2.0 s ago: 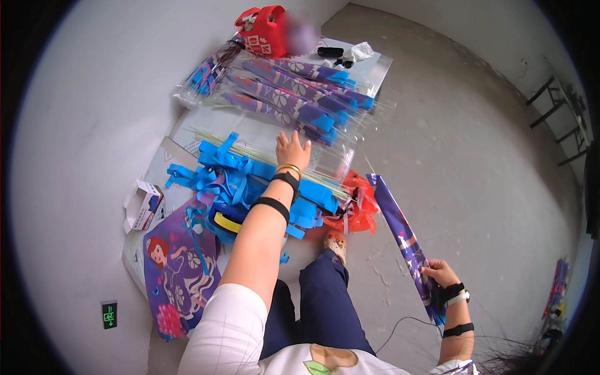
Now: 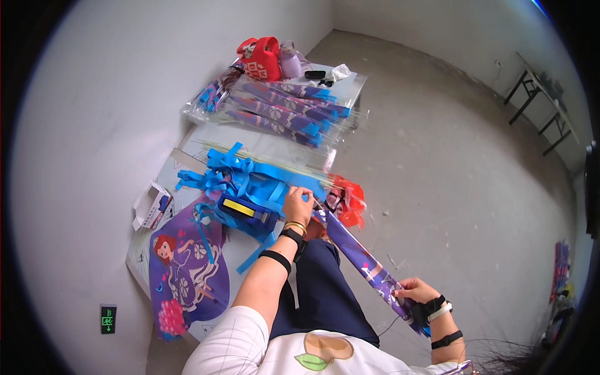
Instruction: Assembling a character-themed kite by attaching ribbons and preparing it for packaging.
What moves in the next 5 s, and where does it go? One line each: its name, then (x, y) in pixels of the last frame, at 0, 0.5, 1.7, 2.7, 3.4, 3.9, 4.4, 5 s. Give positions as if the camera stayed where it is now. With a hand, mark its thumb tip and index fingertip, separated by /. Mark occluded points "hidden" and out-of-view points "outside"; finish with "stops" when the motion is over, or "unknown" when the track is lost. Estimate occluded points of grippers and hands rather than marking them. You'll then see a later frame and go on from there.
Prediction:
rolled purple kite in clear sleeve: (367, 262) (377, 269) (319, 257) (232, 265) (180, 273) (188, 291) (183, 291) (182, 293)
thin kite rod: (323, 208) (334, 211) (327, 238) (316, 318) hidden hidden hidden hidden
left hand: (310, 195)/(308, 194) (321, 204)/(320, 203) (303, 226)/(305, 221) (223, 244)/(227, 232) (216, 285)/(221, 277) (244, 313)/(238, 297) (240, 313)/(231, 296) (231, 323)/(226, 303)
right hand: (395, 293)/(392, 295) (396, 296)/(394, 298) (346, 279)/(346, 266) (337, 331)/(329, 319) (242, 303)/(247, 288) (257, 304)/(252, 298) (249, 325)/(240, 323) (371, 252)/(366, 244)

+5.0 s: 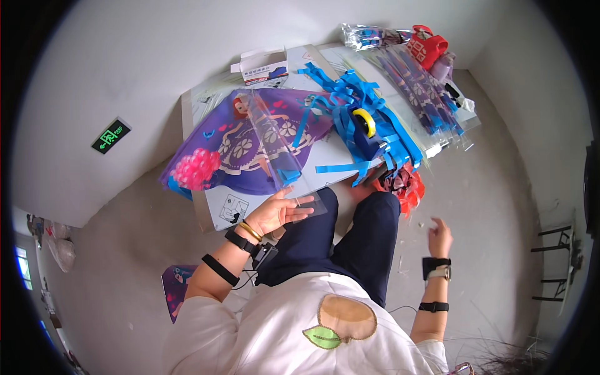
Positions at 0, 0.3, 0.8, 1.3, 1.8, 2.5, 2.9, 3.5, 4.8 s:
rolled purple kite in clear sleeve: (273, 143) (274, 142) (277, 145) (279, 147) (281, 148) (342, 165) (421, 126) (411, 92) (411, 92)
left hand: (294, 205)/(299, 186) (297, 203)/(302, 187) (304, 211)/(307, 193) (299, 208)/(307, 193) (307, 216)/(307, 200) (336, 164)/(337, 158) (420, 141)/(416, 133) (272, 179)/(269, 170) (252, 227)/(242, 208)
right hand: (429, 232)/(431, 223) (332, 217)/(325, 195) (319, 208)/(324, 208) (320, 205)/(325, 198) (324, 207)/(323, 207) (410, 226)/(407, 225) (450, 213)/(446, 203) (402, 159)/(399, 157) (376, 126)/(381, 123)

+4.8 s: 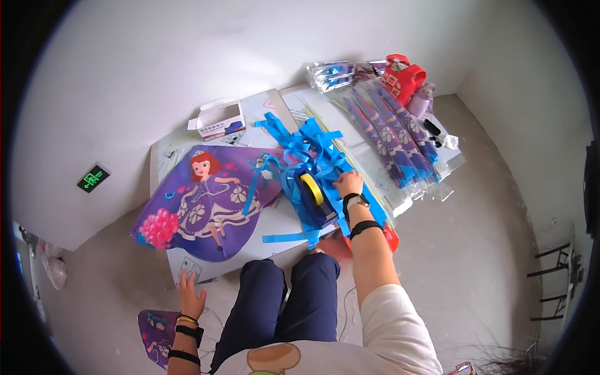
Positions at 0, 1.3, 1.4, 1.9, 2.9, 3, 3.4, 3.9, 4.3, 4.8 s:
blue ribbon: (339, 176) (193, 271) (192, 273) (223, 274) (236, 257) (237, 262) (233, 265) (233, 267) (236, 263) (236, 262)
left hand: (203, 290)/(193, 273) (174, 262)/(183, 255) (175, 264)/(183, 257) (222, 286)/(228, 283) (225, 273)/(224, 254) (222, 273)/(219, 254) (226, 278)/(225, 262) (227, 279)/(230, 261) (232, 282)/(231, 263) (236, 282)/(233, 263)
right hand: (333, 182)/(339, 178) (212, 282)/(212, 280) (212, 284)/(212, 281) (233, 289)/(235, 286) (240, 258)/(243, 255) (238, 265)/(238, 262) (240, 271)/(238, 265) (241, 270)/(239, 260) (244, 263)/(230, 253) (245, 261)/(229, 253)

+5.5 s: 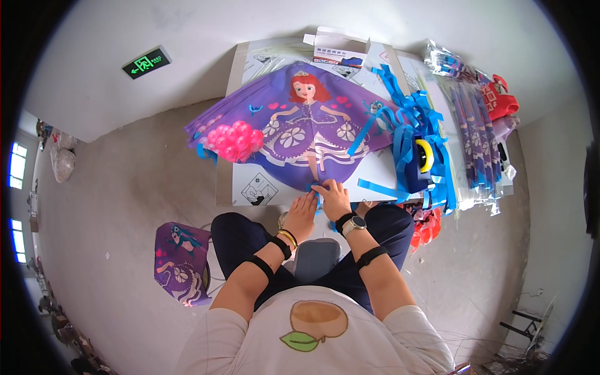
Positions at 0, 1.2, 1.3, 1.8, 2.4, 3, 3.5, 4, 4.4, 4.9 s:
blue ribbon: (319, 198) (330, 212) (330, 212) (331, 213) (331, 212) (330, 212) (325, 209) (315, 196) stops
right hand: (324, 197)/(314, 186) (427, 179)/(427, 179) (426, 180)/(426, 180) (427, 179)/(425, 180) (425, 191)/(422, 195) (425, 192)/(426, 193) (343, 197)/(335, 197) (321, 192)/(315, 189) stops

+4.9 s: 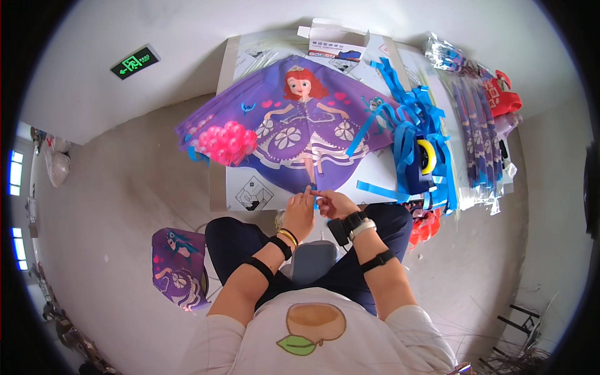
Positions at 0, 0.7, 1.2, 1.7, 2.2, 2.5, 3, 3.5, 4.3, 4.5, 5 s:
blue ribbon: (316, 202) (327, 210) (330, 208) (310, 193) stops
blue ribbon: hidden hidden (438, 145) (376, 151) (310, 211) (294, 229) (364, 203) (327, 207) (330, 217) stops
left hand: (311, 214)/(312, 194) (306, 216)/(310, 207) (311, 220)/(315, 212) (359, 184)/(359, 179) (283, 199)/(288, 202) (263, 201)/(265, 204) (314, 234)/(306, 232) (317, 218)/(325, 200) (315, 220)/(330, 203) stops
right hand: (321, 193)/(312, 194) (439, 185)/(442, 182) (436, 153)/(439, 155) (390, 174)/(388, 173) (335, 218)/(334, 218) (336, 211)/(336, 214) (378, 204)/(373, 182) (332, 229)/(328, 210) (340, 231)/(339, 217) (336, 208)/(331, 192) (338, 209)/(328, 193)

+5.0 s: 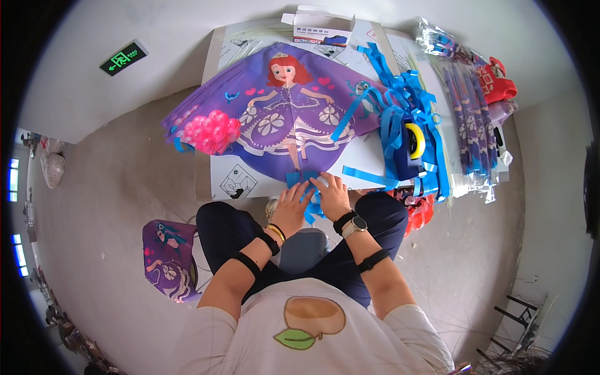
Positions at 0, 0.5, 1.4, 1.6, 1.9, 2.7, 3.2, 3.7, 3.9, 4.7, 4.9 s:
right hand: (324, 195)/(313, 179) (322, 195)/(313, 178) (323, 192)/(313, 177) (329, 191)/(319, 176) (423, 170)/(424, 167) (418, 172)/(418, 174) (420, 180)/(412, 186) (417, 177)/(412, 176) (417, 178)/(412, 175) (318, 179)/(310, 175) (315, 178)/(308, 175)

